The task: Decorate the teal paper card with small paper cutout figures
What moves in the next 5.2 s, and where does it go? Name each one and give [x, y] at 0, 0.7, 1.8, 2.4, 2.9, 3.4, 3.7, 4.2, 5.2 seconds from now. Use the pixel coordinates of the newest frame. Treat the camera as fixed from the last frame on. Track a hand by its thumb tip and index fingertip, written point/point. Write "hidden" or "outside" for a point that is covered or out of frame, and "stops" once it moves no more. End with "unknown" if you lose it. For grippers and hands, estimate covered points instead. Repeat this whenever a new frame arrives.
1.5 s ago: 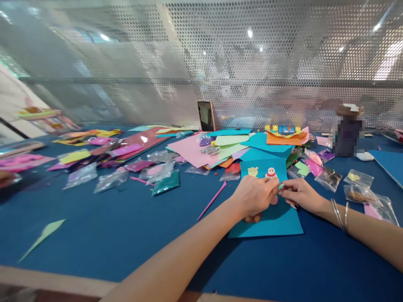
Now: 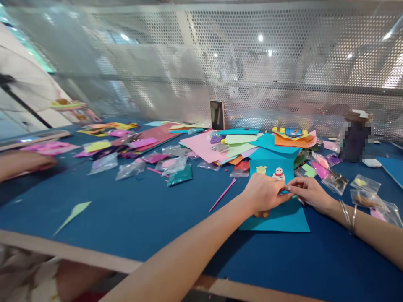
small pink craft piece: [286, 190] hidden [291, 189] [285, 179] [286, 184] [288, 186] [289, 186] [288, 186] [292, 186]
left hand: [294, 194]/[277, 191] [293, 193]/[285, 190] [296, 195]/[281, 192] [285, 179]/[277, 185] [289, 185]/[275, 184] [286, 190]/[277, 194] [290, 192]/[279, 195] stops
right hand: [285, 188]/[286, 193] [295, 175]/[292, 199] [289, 182]/[297, 195] [289, 185]/[282, 179] [285, 195]/[283, 189] [289, 184]/[288, 197] [287, 182]/[292, 197] [287, 184]/[289, 194] [289, 182]/[289, 189]

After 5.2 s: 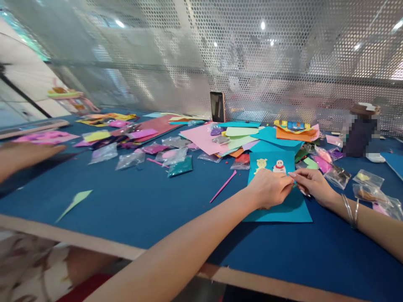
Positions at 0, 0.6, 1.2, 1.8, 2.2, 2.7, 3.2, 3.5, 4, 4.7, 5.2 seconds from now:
small pink craft piece: [293, 180] [290, 179] [290, 179] [292, 177] [287, 179] [292, 180] [289, 187] [288, 183] [289, 185] [290, 184] [285, 174]
left hand: [291, 184]/[286, 187] [290, 184]/[280, 182] [290, 184]/[278, 184] [288, 182]/[278, 186] [289, 181]/[276, 185] [290, 183]/[284, 181] [289, 181]/[279, 186] [287, 174]/[277, 177] [294, 185]/[279, 181] [289, 178]/[279, 184] [290, 177]/[278, 178]
right hand: [290, 175]/[290, 182] [290, 178]/[291, 187] [290, 179]/[293, 189] [292, 173]/[293, 186] [290, 179]/[282, 181] [291, 181]/[290, 192] [286, 190]/[283, 193] [287, 186]/[285, 194] [287, 189]/[282, 191] [292, 189]/[286, 191] [292, 191]/[284, 171]

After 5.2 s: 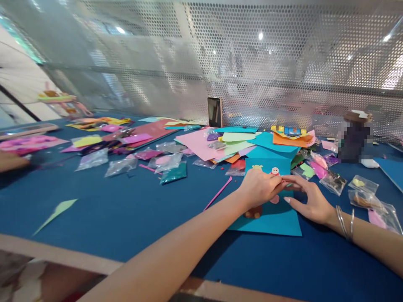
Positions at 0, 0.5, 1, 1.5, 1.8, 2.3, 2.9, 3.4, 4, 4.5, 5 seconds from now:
small pink craft piece: [281, 180] [285, 183] [279, 183] [286, 187] [282, 180] [286, 185] stops
left hand: [286, 184]/[274, 185] [286, 187]/[278, 187] [288, 187]/[272, 182] [288, 189]/[277, 187] [288, 185]/[279, 178] [290, 190]/[282, 179] [286, 189]/[278, 190] [288, 190]/[277, 185] [288, 199]/[277, 187] stops
right hand: [288, 198]/[280, 178] [287, 201]/[277, 177] [286, 199]/[277, 186] [287, 201]/[277, 197] [286, 199]/[277, 182] [285, 193]/[278, 189] [287, 185]/[279, 196] [289, 184]/[280, 192] [284, 190]/[281, 191] [284, 190]/[282, 191] [287, 188]/[286, 180]

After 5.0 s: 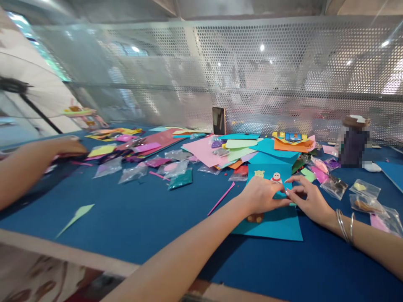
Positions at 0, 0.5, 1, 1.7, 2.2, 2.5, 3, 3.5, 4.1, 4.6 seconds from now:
small pink craft piece: [286, 192] [287, 190] [278, 178] [283, 188] [283, 195] [282, 188] hidden hidden hidden hidden
left hand: [290, 202]/[280, 193] [286, 193]/[283, 190] [279, 183]/[273, 185] [281, 190]/[274, 194] [281, 195]/[274, 198] [283, 193]/[277, 195] [283, 198]/[277, 200] [289, 204]/[282, 207] [292, 200]/[282, 199] [285, 202]/[275, 203]
right hand: [287, 193]/[287, 185] [286, 190]/[287, 181] [288, 186]/[285, 183] [285, 191]/[279, 185] [287, 199]/[277, 193] [285, 199]/[277, 184] [276, 214]/[275, 186] [270, 225]/[276, 194] [288, 195]/[283, 183] [279, 214]/[274, 186]

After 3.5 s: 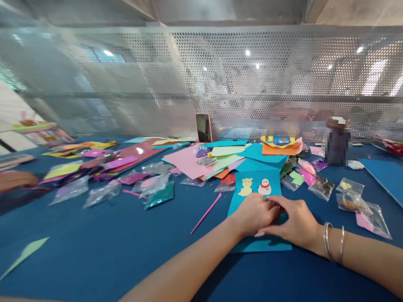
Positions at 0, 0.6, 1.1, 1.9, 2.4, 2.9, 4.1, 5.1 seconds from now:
left hand: [279, 210]/[272, 215] [282, 207]/[272, 205] [274, 209]/[265, 211] [272, 221]/[259, 230] [268, 227]/[263, 233] [270, 220]/[263, 228] [277, 228]/[267, 232] [275, 231]/[267, 234]
right hand: [259, 237]/[264, 201] [275, 203]/[271, 190] [268, 224]/[262, 194] [267, 228]/[258, 203] [265, 229]/[259, 205] [270, 226]/[260, 206] [273, 224]/[280, 239] [275, 228]/[279, 237]

